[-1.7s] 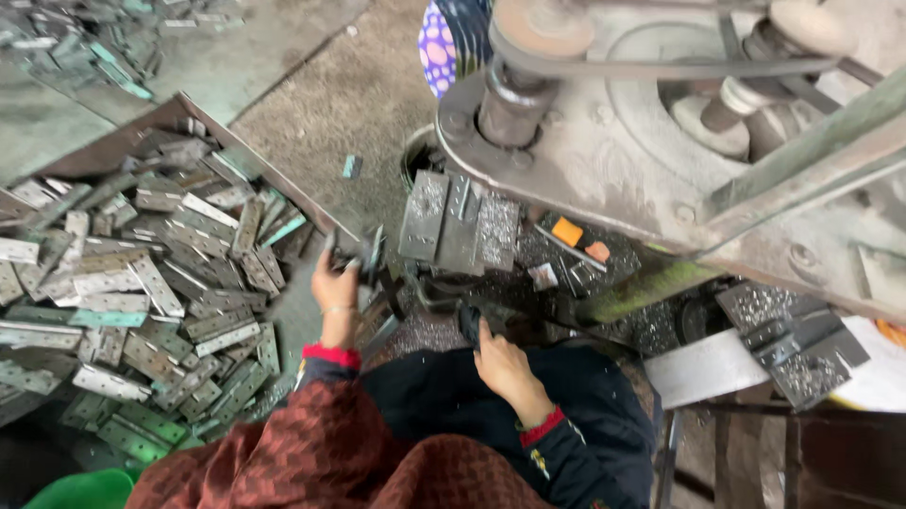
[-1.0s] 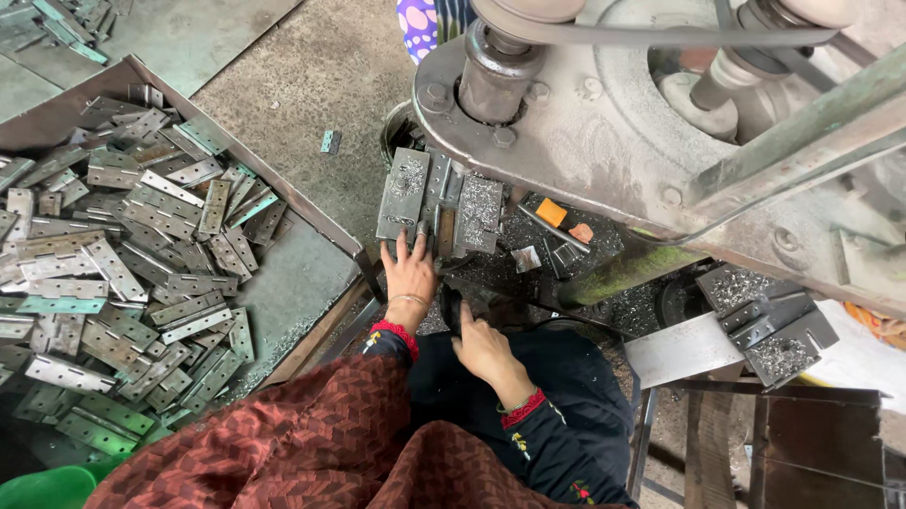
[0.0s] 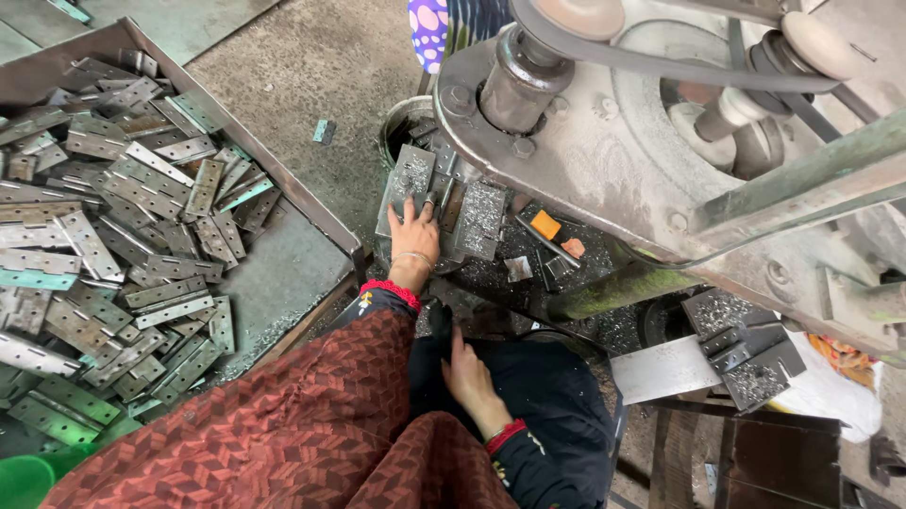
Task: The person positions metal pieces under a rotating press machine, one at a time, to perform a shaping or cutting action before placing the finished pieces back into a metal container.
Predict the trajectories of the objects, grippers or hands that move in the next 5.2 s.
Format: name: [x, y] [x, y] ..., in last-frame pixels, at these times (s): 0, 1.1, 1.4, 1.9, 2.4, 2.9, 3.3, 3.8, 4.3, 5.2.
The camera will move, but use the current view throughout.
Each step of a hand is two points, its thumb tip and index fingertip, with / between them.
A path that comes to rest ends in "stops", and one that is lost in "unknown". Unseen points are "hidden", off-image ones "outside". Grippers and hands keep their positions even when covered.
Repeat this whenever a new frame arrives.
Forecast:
rusty metal hinge: [450, 204] [450, 184] [442, 221] [440, 235] [461, 237] [445, 225] [439, 215] [446, 198] [447, 189] [441, 179]
left hand: [430, 232]/[430, 222] [435, 219]/[432, 207] [425, 264]/[420, 252] [420, 261]/[421, 248] [425, 242]/[433, 217] [429, 254]/[426, 239] [434, 249]/[432, 241] [433, 231]/[431, 224] [435, 221]/[433, 215] [409, 238]/[402, 220]
right hand: [444, 360]/[461, 320] [442, 364]/[461, 323] [445, 352]/[459, 312] [441, 348]/[458, 306] [481, 247]/[486, 233] [450, 282]/[454, 261] [448, 355]/[462, 313] [447, 356]/[461, 317] [441, 369]/[457, 326] [453, 349]/[466, 312]

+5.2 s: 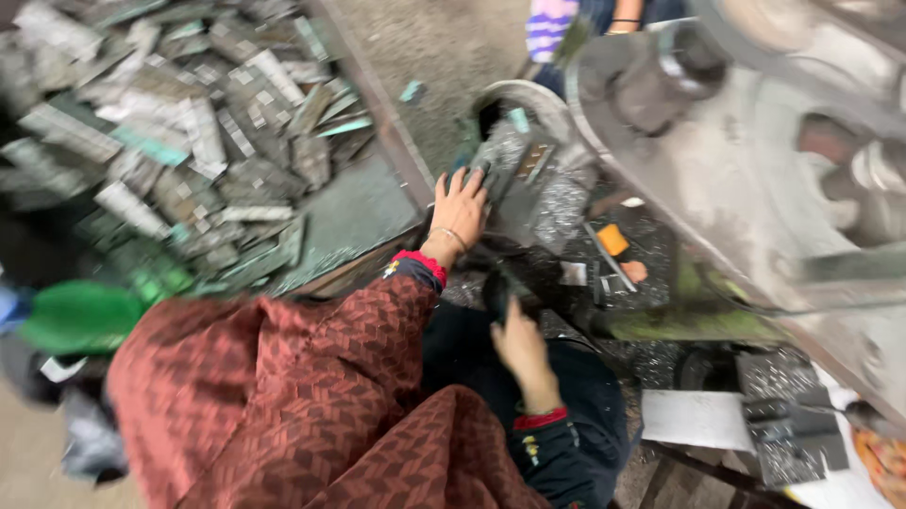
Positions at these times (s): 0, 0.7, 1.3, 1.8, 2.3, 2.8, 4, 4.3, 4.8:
steel hinge: hidden [321, 229] [349, 208] [356, 193] [510, 208] [509, 213] [534, 182] [535, 174] [542, 166]
left hand: [485, 209]/[483, 189] [352, 241]/[343, 222] [347, 216]/[341, 197] [350, 201]/[339, 192] [495, 209]/[484, 192] [497, 240]/[493, 230] [509, 202]/[508, 197] [510, 202]/[510, 194] [519, 195]/[518, 183]
right hand: [495, 326]/[517, 295] [502, 317]/[524, 287] [501, 317]/[523, 287] [498, 319]/[520, 290] [491, 319]/[512, 286] [490, 321]/[514, 286] [490, 328]/[515, 294] [476, 336]/[504, 304] [478, 336]/[504, 304]

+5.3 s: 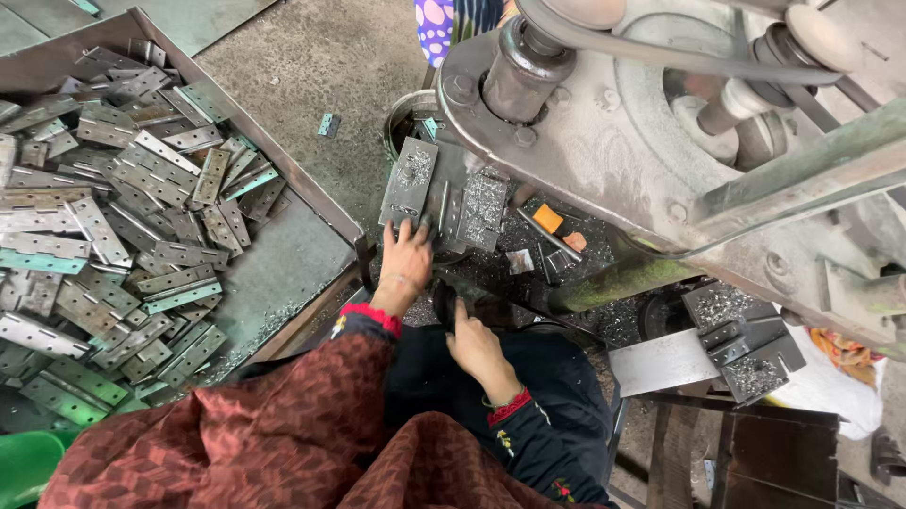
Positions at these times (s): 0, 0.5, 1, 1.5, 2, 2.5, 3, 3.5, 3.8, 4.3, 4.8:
steel hinge: [449, 211] [439, 231] [464, 220] [445, 210] [449, 197] [451, 190] [451, 188] [451, 178] stops
left hand: [425, 254]/[424, 244] [425, 253]/[424, 240] [417, 226]/[410, 199] [431, 241]/[430, 230] [434, 226]/[433, 215] [436, 222]/[434, 214] [437, 221]/[435, 214] [435, 220]/[434, 206] [439, 209]/[437, 198] [356, 234]/[347, 212] [190, 262]/[182, 255]
right hand: [448, 335]/[462, 297] [447, 326]/[461, 293] [483, 234]/[492, 221] [451, 306]/[461, 273] [452, 340]/[467, 300] [452, 335]/[465, 295] [450, 343]/[466, 302] [447, 342]/[464, 303] [442, 356]/[459, 316] [452, 331]/[464, 295] [453, 328]/[466, 293]

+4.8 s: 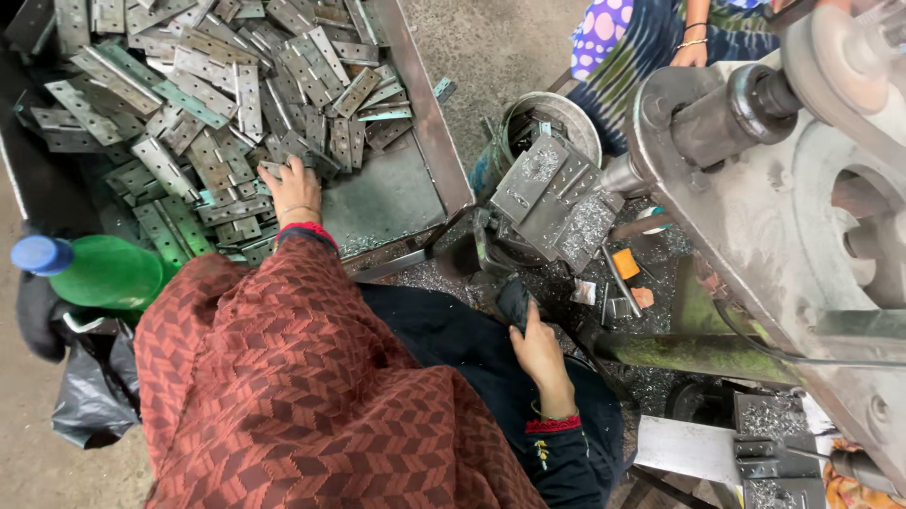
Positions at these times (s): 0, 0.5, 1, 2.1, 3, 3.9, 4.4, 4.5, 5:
black machine lever handle: [514, 303] [515, 304] [515, 298] [505, 314] [499, 318] [515, 299] [510, 300] [511, 297] [524, 299]
steel hinge: [279, 171] [378, 196] [559, 218] [568, 204] [571, 187] [572, 198] [550, 227] [547, 231] [573, 224]
left hand: [307, 170]/[301, 161] [377, 202]/[370, 180] [528, 243]/[531, 233] [530, 234]/[528, 226] [539, 211]/[537, 202] [530, 230]/[530, 220] [510, 249]/[513, 238] [517, 243]/[520, 234] [519, 215]/[519, 194]
right hand: [512, 325]/[536, 297] [512, 326]/[536, 300] [508, 326]/[532, 297] [491, 340]/[524, 310] [486, 344]/[516, 317] [508, 327]/[534, 296] [503, 326]/[530, 295] [505, 322]/[528, 297] [579, 245]/[587, 237]

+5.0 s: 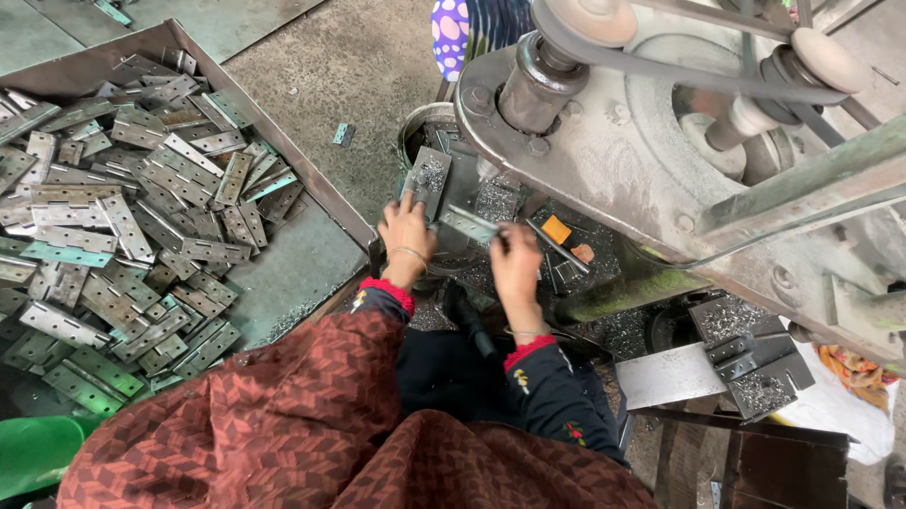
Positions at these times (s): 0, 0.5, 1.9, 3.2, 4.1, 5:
steel hinge: [471, 225] [460, 212] [463, 188] [466, 176] stops
steel hinge: hidden hidden hidden hidden [222, 218] [256, 229]
left hand: [432, 230]/[424, 211] [442, 246]/[444, 232] [449, 230]/[447, 219] [211, 264]/[198, 255] [227, 251]/[229, 233] [248, 229]/[233, 224]
right hand: [493, 239]/[497, 229] [457, 324]/[469, 288] [451, 345]/[465, 301] [455, 334]/[464, 297] stops

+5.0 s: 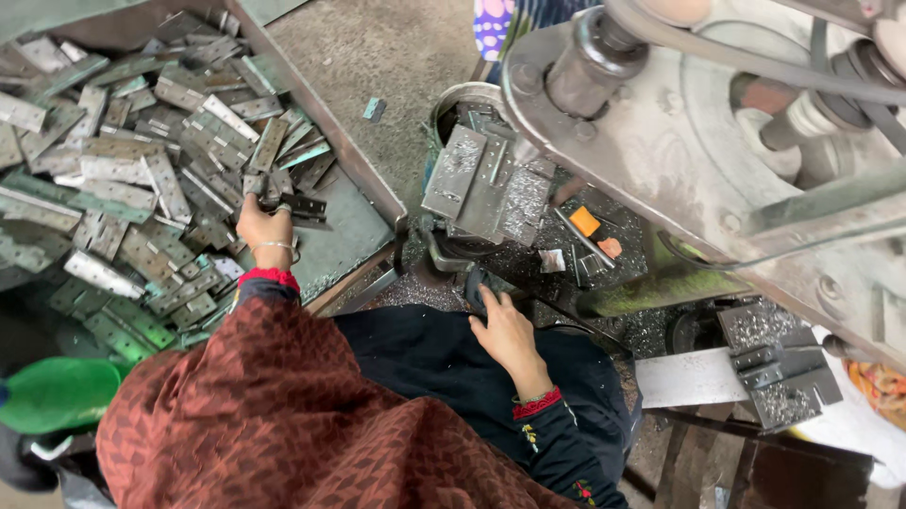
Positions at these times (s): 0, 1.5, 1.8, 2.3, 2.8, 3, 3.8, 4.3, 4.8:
black machine lever handle: [477, 290] [474, 300] [475, 293] [473, 295] [474, 288] [470, 309] [475, 290] [475, 295] [471, 306]
steel hinge: [287, 202] [485, 201] [487, 199] [491, 191] [492, 187] [494, 184] [495, 179] [498, 172] [492, 166]
left hand: [280, 202]/[266, 196] [465, 225]/[464, 211] [467, 226]/[466, 212] [470, 217]/[470, 203] [472, 213]/[469, 207] [474, 211]/[472, 201] [475, 207]/[471, 200] [475, 207]/[473, 197] [475, 199]/[473, 185]
right hand: [472, 320]/[484, 285] [470, 335]/[493, 296] [474, 327]/[495, 291] [473, 327]/[492, 291] [476, 320]/[494, 281] [466, 349]/[488, 306] [475, 325]/[494, 284] [470, 335]/[495, 293] [469, 343]/[492, 298]

